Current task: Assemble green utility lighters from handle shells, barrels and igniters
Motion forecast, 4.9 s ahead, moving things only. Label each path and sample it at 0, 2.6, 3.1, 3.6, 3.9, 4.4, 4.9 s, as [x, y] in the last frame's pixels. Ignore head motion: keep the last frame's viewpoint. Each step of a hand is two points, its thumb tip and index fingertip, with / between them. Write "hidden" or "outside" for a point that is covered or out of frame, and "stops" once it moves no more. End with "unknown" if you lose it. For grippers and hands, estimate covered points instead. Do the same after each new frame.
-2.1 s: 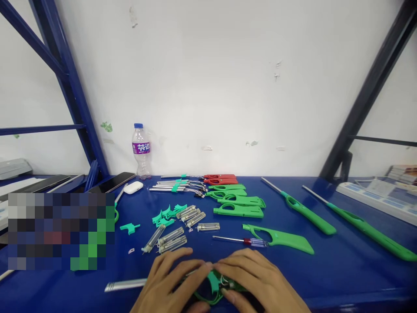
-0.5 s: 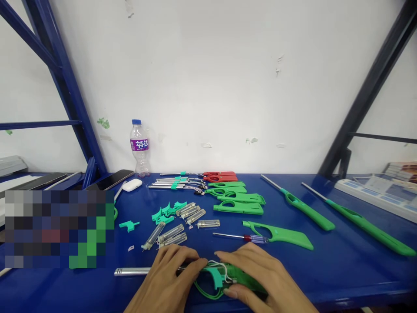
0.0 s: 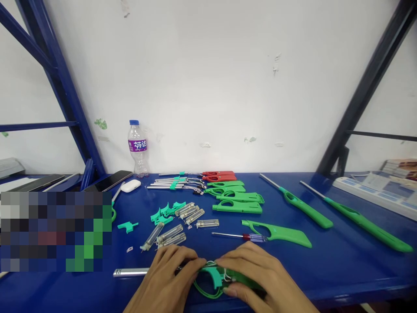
right hand: [224, 289]/[209, 263] [222, 296]/[213, 276] [224, 289]/[212, 262] [205, 277]/[201, 254] [208, 305]/[201, 266] [212, 310]/[199, 272] [210, 306]/[200, 275]

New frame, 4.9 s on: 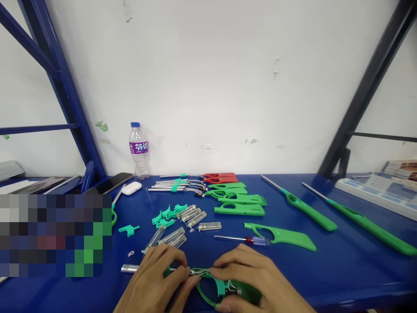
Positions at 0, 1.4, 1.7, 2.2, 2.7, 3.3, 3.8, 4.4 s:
left hand: [189, 271]/[190, 283] [198, 269]/[217, 271] [199, 266]/[212, 273] [198, 268]/[207, 277] [197, 269]/[211, 269] [198, 268]/[211, 275] [198, 269]/[213, 276] [197, 269]/[215, 275]
right hand: outside/[203, 280] outside/[209, 282] outside/[211, 285] [215, 311]/[205, 282] [214, 308]/[205, 291] [214, 305]/[208, 290] [215, 303]/[205, 281] [221, 312]/[210, 290]

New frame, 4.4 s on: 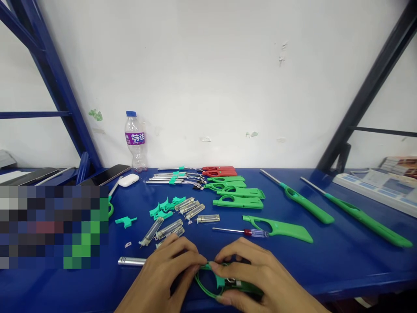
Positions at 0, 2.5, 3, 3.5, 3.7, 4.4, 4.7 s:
clear lighter fuel tank: [208, 218] [208, 218] [206, 219] [206, 216] [207, 213] [208, 208] [209, 215]
left hand: [194, 259]/[213, 265] [193, 262]/[200, 247] [175, 215]/[182, 223] [180, 228]/[191, 235] [177, 234]/[189, 235] [179, 225]/[186, 234] [186, 212]/[188, 219]
right hand: [218, 300]/[207, 279] [247, 216]/[239, 215] [206, 222]/[210, 216] [205, 217]/[208, 212] [206, 215]/[208, 209] [207, 212]/[205, 206] [205, 222]/[207, 214]

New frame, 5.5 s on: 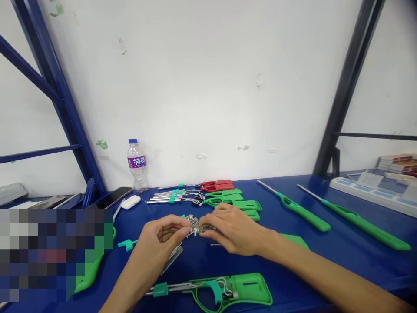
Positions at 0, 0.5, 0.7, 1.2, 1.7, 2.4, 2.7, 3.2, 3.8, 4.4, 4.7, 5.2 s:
clear lighter fuel tank: [203, 230] [204, 230] [204, 230] [205, 235] [207, 224] [205, 228] [205, 229] [207, 235] [205, 243] [211, 217] [249, 258] [263, 298]
left hand: [194, 226]/[192, 230] [198, 228]/[194, 234] [196, 229]/[195, 235] [197, 234]/[183, 248] [198, 236]/[186, 247] [192, 228]/[181, 243] [191, 228]/[183, 244] [188, 239]/[187, 257] [182, 264]/[181, 265] [191, 227]/[195, 224] [185, 280]/[199, 272] [209, 295]/[221, 280]
right hand: [201, 234]/[199, 229] [202, 235]/[200, 231] [205, 232]/[201, 230] [211, 228]/[204, 233] [214, 220]/[203, 223] [212, 226]/[203, 228] [209, 228]/[203, 228] [213, 227]/[203, 231] [212, 233]/[201, 237] [208, 222]/[207, 218] [227, 238]/[250, 256] [234, 282]/[229, 289]

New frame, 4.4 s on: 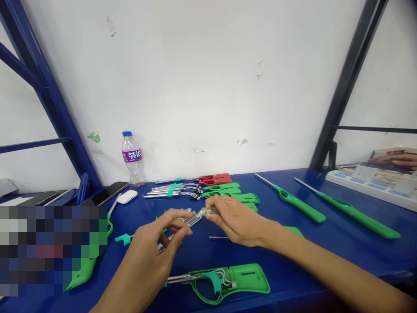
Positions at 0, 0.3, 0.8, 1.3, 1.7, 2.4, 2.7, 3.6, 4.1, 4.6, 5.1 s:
clear lighter fuel tank: [208, 211] [247, 251] [261, 289] [255, 289] [248, 305] [242, 294] [237, 291] [228, 284] [231, 281] [232, 279] [237, 283]
left hand: [189, 222]/[192, 219] [182, 274]/[197, 266] [207, 287]/[219, 272] [205, 286]/[219, 270] [205, 290]/[217, 264] [206, 288]/[214, 270] [202, 291]/[213, 275] [202, 290]/[211, 274] [204, 292]/[211, 276] stops
right hand: [206, 217]/[204, 213] [225, 231]/[248, 249] [232, 274]/[227, 281] [232, 270]/[228, 280] [228, 267]/[224, 273] [225, 261]/[222, 266] [223, 259]/[218, 265] [221, 254]/[213, 256] [221, 249]/[216, 254] [221, 247]/[219, 255] [212, 253]/[218, 268]

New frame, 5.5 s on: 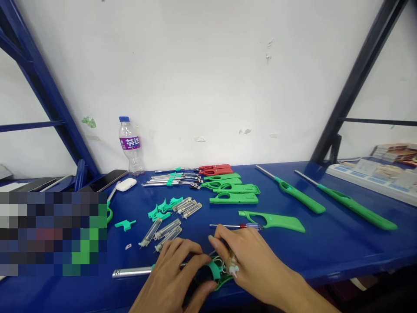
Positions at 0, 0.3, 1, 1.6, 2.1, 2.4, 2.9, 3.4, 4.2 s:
clear lighter fuel tank: [233, 263] [233, 264] [235, 253] [253, 275] [244, 284] [241, 283] [241, 287] stops
left hand: [205, 275]/[212, 263] [206, 278]/[211, 266] [204, 277]/[212, 264] [187, 262]/[197, 247] [185, 260]/[198, 259] [190, 259]/[196, 263] [186, 256]/[191, 261] [193, 259]/[200, 257] [182, 259]/[192, 267]
right hand: [214, 240]/[222, 256] [212, 238]/[220, 252] [214, 230]/[220, 245] [221, 238]/[215, 246] [209, 274]/[205, 261] [212, 273]/[209, 256] [212, 274]/[213, 263] [209, 275]/[212, 263] [209, 277]/[212, 264]

